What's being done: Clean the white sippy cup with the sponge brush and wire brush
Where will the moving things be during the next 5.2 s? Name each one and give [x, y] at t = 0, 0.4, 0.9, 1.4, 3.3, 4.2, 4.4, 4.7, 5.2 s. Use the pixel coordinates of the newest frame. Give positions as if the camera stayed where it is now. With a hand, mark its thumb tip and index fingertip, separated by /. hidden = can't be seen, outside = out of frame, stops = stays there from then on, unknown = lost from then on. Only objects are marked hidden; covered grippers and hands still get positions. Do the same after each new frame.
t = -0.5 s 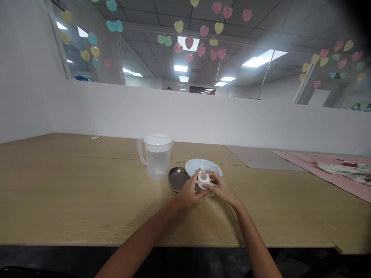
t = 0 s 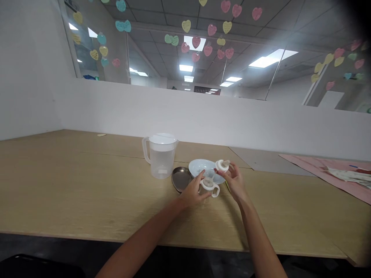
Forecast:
white screw-on collar ring: [222, 166] [223, 162] [213, 168] [217, 162] [209, 178] stops
clear silicone nipple: [224, 163] [223, 158] [212, 162] [210, 152] hidden hidden hidden hidden hidden
translucent pitcher with white lid: [162, 156] [162, 156] [162, 156] [162, 156] [165, 152] [175, 161] [174, 161] [178, 155] [182, 159]
left hand: [211, 195]/[204, 170] [211, 195]/[204, 171] [210, 176]/[203, 160] [215, 152]/[217, 157] [173, 162]/[152, 152] [180, 172]/[175, 156] [180, 172]/[176, 156] [182, 170]/[163, 152] [182, 173]/[166, 155]
right hand: [220, 170]/[224, 162] [218, 164]/[224, 158] [210, 169]/[212, 162] [214, 167]/[218, 155] [242, 181]/[246, 180] [237, 185]/[236, 186] stops

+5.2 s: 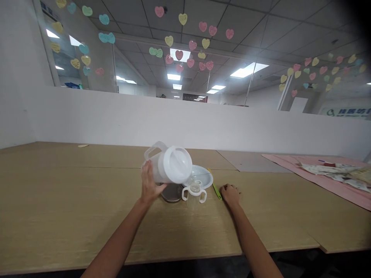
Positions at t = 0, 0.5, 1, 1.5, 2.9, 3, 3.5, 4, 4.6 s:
weighted straw with clear disc: hidden hidden hidden hidden hidden hidden [192, 159] [195, 155] [175, 173]
translucent pitcher with white lid: [168, 166] [145, 165] stops
yellow sponge brush with green handle: [215, 187] [215, 187] [215, 187] [216, 179] [214, 167] [214, 166] [209, 172] [210, 178] [213, 174]
left hand: [168, 181]/[151, 164] [156, 170]/[130, 166] [171, 172]/[170, 165] [189, 183]/[187, 181] [192, 184]/[192, 185] [192, 182]/[193, 181] [195, 156]/[193, 149] [196, 160]/[193, 148] [172, 170]/[175, 160]
right hand: [224, 187]/[224, 188] [216, 182]/[218, 187] [216, 184]/[217, 185] [219, 186]/[219, 186] [221, 178]/[219, 175] [221, 178]/[219, 175] [217, 182]/[214, 177] [219, 183]/[216, 184] [224, 182]/[221, 183]

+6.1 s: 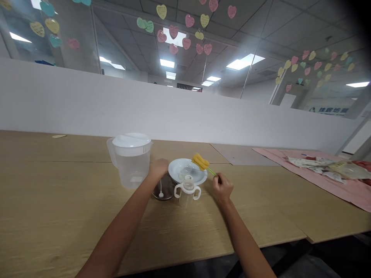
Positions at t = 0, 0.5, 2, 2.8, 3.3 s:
clear plastic cup cap: [183, 172] [184, 171] [163, 176] stops
left hand: [165, 171]/[167, 171] [188, 174]/[188, 171] [171, 172]/[173, 167] [184, 177]/[185, 175] [191, 162]/[189, 160]

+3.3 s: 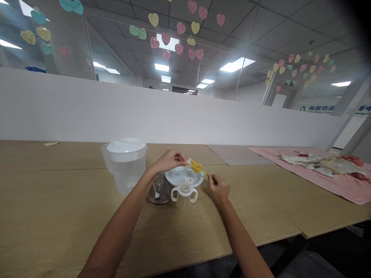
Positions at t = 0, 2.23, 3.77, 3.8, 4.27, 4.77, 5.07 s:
clear sippy cup with white handles: [184, 197] [184, 197] [184, 197] [184, 197] [184, 197] [185, 197] [190, 178]
white screw-on collar ring: [188, 181] [188, 181] [165, 174] [163, 178] [161, 190] stops
clear silicone nipple: [190, 162] [161, 189] [161, 189] [161, 189] hidden hidden hidden
yellow sponge brush with green handle: [202, 171] [204, 170] [204, 170] [204, 170] [204, 169] [204, 169] [211, 171]

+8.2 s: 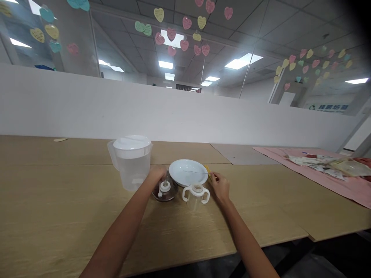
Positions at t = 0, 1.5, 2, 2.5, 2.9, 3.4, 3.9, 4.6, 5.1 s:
weighted straw with clear disc: hidden [188, 160] [190, 161] [190, 161] [191, 161] [194, 163] [198, 163] [199, 167] [205, 171]
yellow sponge brush with green handle: [210, 175] [213, 182] stops
right hand: [212, 174]/[210, 174] [222, 172]/[221, 172] [222, 172]/[221, 172] [222, 171]/[221, 172] [221, 171]/[221, 172] [221, 170]/[221, 171] [224, 169]/[225, 171] [217, 169]/[216, 171] [212, 173]/[212, 173]

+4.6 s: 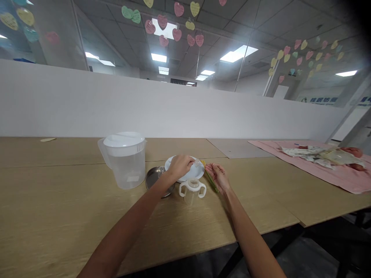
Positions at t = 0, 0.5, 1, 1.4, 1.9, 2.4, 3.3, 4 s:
weighted straw with clear disc: [195, 162] [202, 166] [182, 155] [183, 163] [181, 171] [186, 159] [196, 168] [192, 187]
left hand: [192, 163]/[194, 163] [197, 168]/[199, 169] [184, 151]/[185, 149] [182, 159]/[184, 159] [177, 174]/[180, 176] [188, 153]/[191, 155] [197, 163]/[201, 164] [166, 180]/[162, 179]
right hand: [213, 164]/[212, 165] [209, 168]/[208, 168] [229, 164]/[228, 168] [218, 167]/[218, 169] [217, 167]/[217, 169] [212, 168]/[212, 170] [212, 168]/[212, 171] [209, 168]/[208, 170]

